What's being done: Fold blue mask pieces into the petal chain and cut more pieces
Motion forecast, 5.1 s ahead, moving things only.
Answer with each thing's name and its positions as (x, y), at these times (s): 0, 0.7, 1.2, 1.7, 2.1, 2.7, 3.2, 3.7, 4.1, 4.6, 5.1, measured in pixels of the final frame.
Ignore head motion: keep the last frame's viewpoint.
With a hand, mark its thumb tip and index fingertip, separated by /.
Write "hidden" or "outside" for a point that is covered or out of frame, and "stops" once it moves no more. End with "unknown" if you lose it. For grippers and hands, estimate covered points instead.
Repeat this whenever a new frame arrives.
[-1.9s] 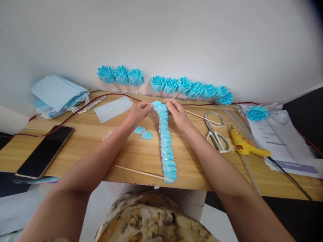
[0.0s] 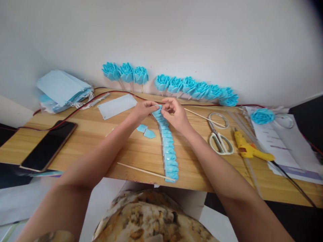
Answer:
folded blue mask petal: (158, 107) (161, 107) (161, 107) (161, 106) (163, 105) (160, 105) (161, 100) (158, 101) (160, 105) stops
left hand: (163, 106)/(159, 109) (161, 102)/(161, 102) (160, 105)/(159, 101) (160, 104)/(160, 100) (160, 102)/(161, 98) (159, 104)/(158, 105) (160, 101)/(162, 103) (157, 99)/(155, 103) (160, 104)/(159, 106) stops
right hand: (160, 111)/(162, 102) (164, 109)/(166, 100) (163, 109)/(165, 100) (163, 109)/(164, 100) (164, 108)/(165, 100) (161, 110)/(162, 100) (165, 107)/(166, 98) (164, 110)/(163, 99) (164, 109)/(165, 97) (166, 109)/(167, 102) (169, 106)/(165, 106)

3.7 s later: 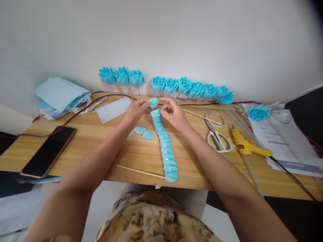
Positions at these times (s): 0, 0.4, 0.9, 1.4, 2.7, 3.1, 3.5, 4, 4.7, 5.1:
folded blue mask petal: (154, 103) (157, 106) (158, 106) (157, 107) (159, 106) (159, 108) (160, 110) (160, 107) (161, 106) hidden
left hand: (153, 101)/(152, 104) (157, 105)/(155, 107) (158, 107)/(157, 108) (157, 106)/(156, 108) (160, 108)/(156, 110) (157, 110)/(155, 112) (157, 111)/(155, 114) (157, 109)/(153, 112) (149, 99)/(151, 101) (147, 172)/(144, 173)
right hand: (161, 111)/(159, 100) (161, 110)/(161, 98) (162, 110)/(163, 103) (165, 107)/(161, 107) (162, 108)/(164, 98) (164, 106)/(162, 99) (162, 110)/(160, 99) (161, 110)/(159, 100) (163, 108)/(163, 100) (161, 108)/(161, 102)

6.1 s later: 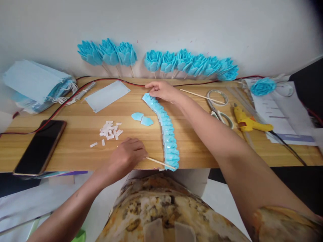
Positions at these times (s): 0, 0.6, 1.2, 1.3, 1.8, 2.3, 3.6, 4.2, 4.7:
folded blue mask petal: (137, 116) (137, 116) (138, 117) (138, 115) (155, 85) (157, 96) (152, 90) (151, 93) (151, 93)
left hand: (146, 155)/(146, 159) (148, 156)/(150, 154) (135, 118)/(135, 119) (132, 115)/(131, 118) (152, 88)/(149, 92) (157, 94)/(152, 97) (152, 98)/(154, 98) (150, 101)/(151, 102) (151, 101)/(151, 102)
right hand: (148, 96)/(144, 88) (169, 84)/(167, 83) (172, 83)/(168, 77) (172, 83)/(168, 77) (163, 89)/(158, 94) (157, 102)/(160, 104) (158, 96)/(156, 100) (157, 99)/(154, 102) (158, 100)/(155, 102)

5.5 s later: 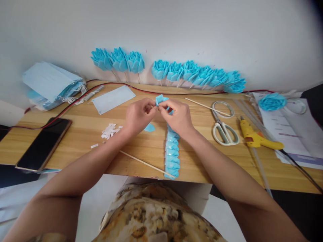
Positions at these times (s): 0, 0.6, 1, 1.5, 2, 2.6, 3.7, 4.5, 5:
folded blue mask petal: (159, 100) (159, 101) (157, 99) (157, 103) (157, 103) (156, 102) (157, 103) (158, 103) (155, 105)
left hand: (154, 109)/(155, 109) (152, 110)/(155, 109) (151, 98)/(150, 95) (159, 107)/(153, 112) (156, 105)/(149, 112) (157, 106)/(152, 111) (158, 106)/(152, 113) (158, 104)/(150, 113) (159, 106)/(152, 111)
right hand: (161, 108)/(158, 110) (161, 108)/(158, 110) (163, 102)/(161, 106) (160, 107)/(162, 110) (163, 105)/(162, 107) (160, 107)/(158, 110) (160, 107)/(158, 110) (162, 106)/(165, 111) (161, 109)/(161, 113)

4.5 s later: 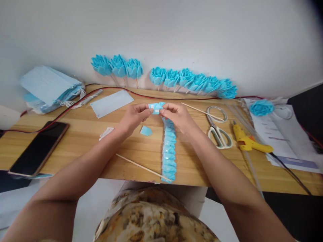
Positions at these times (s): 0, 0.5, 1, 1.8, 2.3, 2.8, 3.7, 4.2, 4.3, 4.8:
folded blue mask petal: (155, 108) (152, 110) (152, 111) (153, 107) (158, 114) (154, 105) (154, 104) (154, 105) (154, 106) (156, 108)
left hand: (155, 109)/(147, 117) (156, 111)/(150, 116) (155, 111)/(151, 116) (154, 107)/(148, 113) (157, 115)/(154, 119) (150, 106)/(149, 111) (152, 112)/(155, 113) stops

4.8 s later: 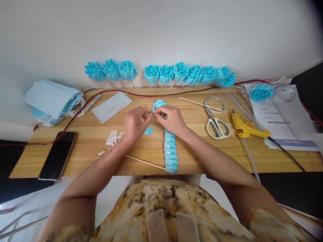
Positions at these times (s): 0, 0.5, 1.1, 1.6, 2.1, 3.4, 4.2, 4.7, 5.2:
folded blue mask petal: (154, 108) (155, 108) (154, 109) (153, 108) (152, 106) (149, 110) (149, 111) (147, 113) (141, 100)
left hand: (149, 114)/(152, 114) (149, 115)/(152, 115) (148, 115)/(151, 116) (147, 114)/(149, 116) (114, 121)/(115, 123) (117, 121)/(121, 123) (109, 141)/(108, 147) (135, 115)/(137, 113) (137, 98)/(139, 103)
right hand: (155, 114)/(155, 117) (155, 114)/(155, 118) (155, 115)/(155, 118) (156, 114)/(155, 117) (158, 111)/(158, 114) (156, 114)/(156, 118) (155, 115)/(154, 118) (154, 117)/(153, 119) (168, 100)/(162, 99)

